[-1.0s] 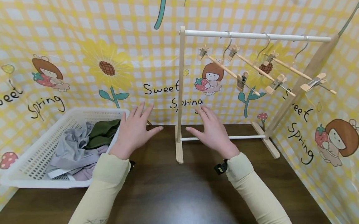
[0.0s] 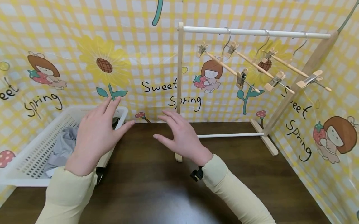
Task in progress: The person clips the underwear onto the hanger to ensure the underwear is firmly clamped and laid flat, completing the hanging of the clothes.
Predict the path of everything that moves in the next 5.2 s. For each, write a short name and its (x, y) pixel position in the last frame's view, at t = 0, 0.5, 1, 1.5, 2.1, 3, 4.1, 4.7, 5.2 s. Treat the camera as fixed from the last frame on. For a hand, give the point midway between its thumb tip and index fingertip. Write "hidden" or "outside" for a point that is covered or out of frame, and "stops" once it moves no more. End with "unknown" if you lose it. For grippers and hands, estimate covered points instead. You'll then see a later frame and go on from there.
dark green underwear: (101, 130) (101, 130) (101, 130) (101, 130) (101, 130) hidden (111, 106) (133, 105) (147, 112)
left hand: (123, 110) (99, 117) (82, 110) (81, 102) (101, 112) unknown
right hand: (152, 127) (131, 138) (103, 163) (88, 177) (92, 176) unknown

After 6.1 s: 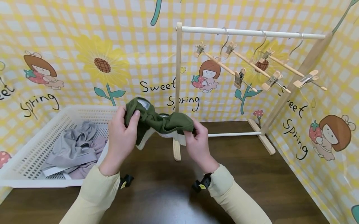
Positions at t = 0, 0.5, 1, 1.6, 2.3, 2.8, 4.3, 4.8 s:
dark green underwear: (158, 122) (183, 151) (170, 148) (171, 139) (179, 169) (180, 188) stops
left hand: (131, 111) (152, 123) (168, 142) (144, 132) (150, 165) (152, 171) (160, 185) (162, 200)
right hand: (174, 122) (173, 121) (173, 122) (194, 117) (209, 133) (192, 152) (190, 169) (192, 199)

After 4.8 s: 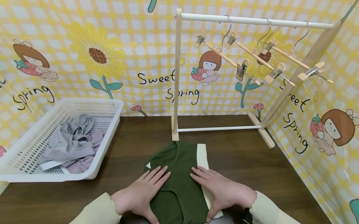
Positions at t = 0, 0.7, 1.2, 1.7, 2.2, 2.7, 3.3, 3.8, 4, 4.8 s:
left hand: (161, 194) (169, 163) (173, 103) (173, 66) stops
right hand: (192, 193) (187, 184) (187, 183) (187, 182) (191, 174) (215, 139) (286, 93) (324, 49) (319, 49) (299, 70)

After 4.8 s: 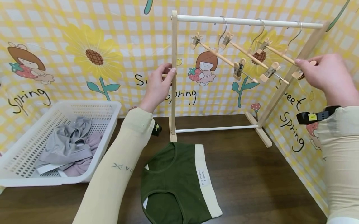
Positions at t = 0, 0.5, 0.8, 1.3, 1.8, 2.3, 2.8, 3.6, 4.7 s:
wooden clip hanger: (286, 57) (283, 55) (282, 55) (296, 47) (297, 54) (286, 69) (267, 91) (241, 114) (222, 146)
left hand: (169, 67) (169, 67) (169, 67) (169, 67) (169, 67) (169, 67) (169, 67) (168, 64) (165, 80)
right hand: (292, 69) (288, 68) (287, 66) (301, 58) (300, 67) (291, 86) (272, 105) (249, 127) (229, 155)

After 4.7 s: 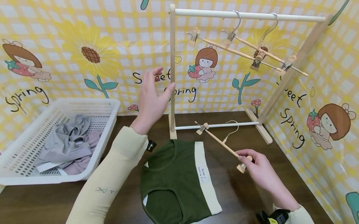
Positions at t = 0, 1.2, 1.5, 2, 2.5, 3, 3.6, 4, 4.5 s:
wooden clip hanger: (222, 144) (217, 158) (214, 160) (210, 167) stops
left hand: (164, 76) (178, 168) (176, 173) (177, 173) unknown
right hand: (230, 153) (222, 168) (217, 171) (210, 181) (209, 183) (219, 172) (208, 165) (207, 169) (207, 163)

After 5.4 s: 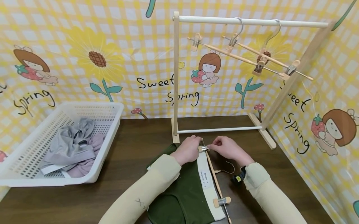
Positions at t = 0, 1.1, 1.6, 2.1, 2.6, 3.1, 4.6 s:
dark green underwear: (184, 184) (184, 184) (183, 184) (184, 183) (184, 183) (183, 182) (179, 176)
left hand: (193, 145) (191, 149) (192, 147) (192, 144) (191, 142) (191, 139) (173, 137)

